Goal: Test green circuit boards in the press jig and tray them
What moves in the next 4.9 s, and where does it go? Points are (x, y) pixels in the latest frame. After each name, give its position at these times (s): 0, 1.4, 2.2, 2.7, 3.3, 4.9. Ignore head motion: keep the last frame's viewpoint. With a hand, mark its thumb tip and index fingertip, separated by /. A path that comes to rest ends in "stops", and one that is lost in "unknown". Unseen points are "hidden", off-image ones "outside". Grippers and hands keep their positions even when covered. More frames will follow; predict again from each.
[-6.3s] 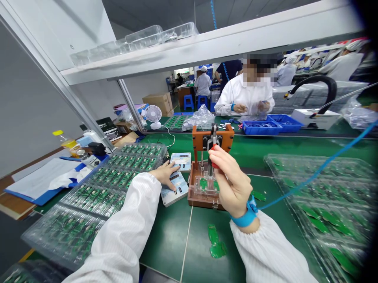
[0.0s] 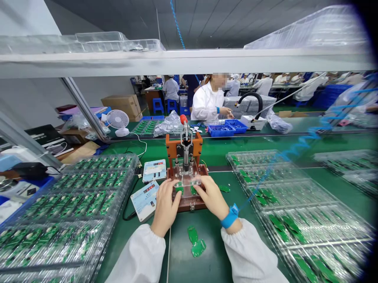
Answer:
red-handled press lever: (184, 119) (184, 119) (184, 119) (184, 119) (184, 119) (185, 111)
green circuit board: (194, 190) (255, 172) hidden hidden hidden hidden
green circuit board: (193, 234) (193, 234) (194, 236) (192, 235) (180, 184) (180, 190)
green circuit board: (198, 248) (198, 248) (200, 249) (202, 240) (194, 188) (191, 190)
left hand: (178, 191)/(179, 183) (196, 226)/(200, 226) (195, 240)/(197, 234) (192, 244)/(194, 237) (181, 193)/(184, 190) (201, 225)/(204, 222)
right hand: (195, 186)/(192, 184) (250, 167)/(251, 164) (196, 253)/(199, 247) (203, 252)/(202, 242) (192, 193)/(190, 184) (185, 93)/(180, 106)

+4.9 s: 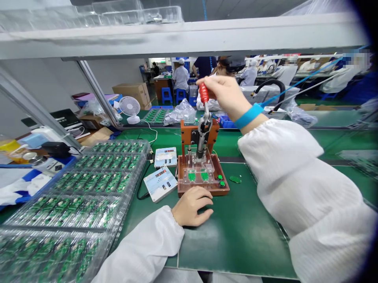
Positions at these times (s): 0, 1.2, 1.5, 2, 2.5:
red-handled press lever: (204, 93) (205, 144) stops
left hand: (212, 209)/(214, 207) (183, 177)/(181, 178) (169, 185)/(170, 161) (168, 186)/(169, 161) (164, 189)/(166, 162)
right hand: (207, 70)/(197, 88) (204, 163)/(202, 150) stops

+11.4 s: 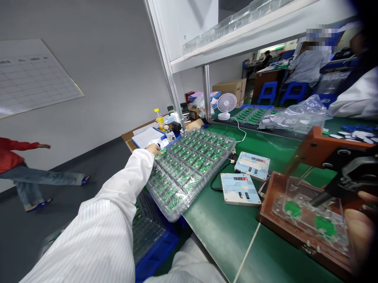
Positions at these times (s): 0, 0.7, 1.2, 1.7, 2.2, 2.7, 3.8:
bunch of green circuit boards: (159, 152) (162, 145) (265, 259) (284, 264) (285, 271) (291, 273) (291, 273)
left hand: (164, 151)/(160, 152) (166, 149)/(164, 147) (267, 267)/(277, 273) (274, 260)/(280, 257) outside/(288, 266) (267, 245)/(256, 248) (264, 243)/(252, 247)

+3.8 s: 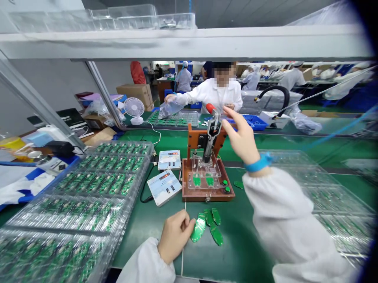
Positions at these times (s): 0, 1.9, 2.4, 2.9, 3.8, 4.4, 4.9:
green circuit board: (210, 181) (263, 157) (259, 157) hidden hidden hidden hidden
green circuit board: (197, 231) (197, 231) (197, 231) (197, 231) (193, 227) (199, 181) (199, 180)
green circuit board: (216, 216) (216, 216) (216, 216) (216, 216) (217, 218) (212, 181) (210, 182)
right hand: (221, 121)/(221, 110) (259, 152)/(259, 150) (257, 150)/(259, 147) (258, 208)/(251, 201) (219, 227)/(214, 216) (210, 185)/(208, 177) (210, 187)/(208, 180)

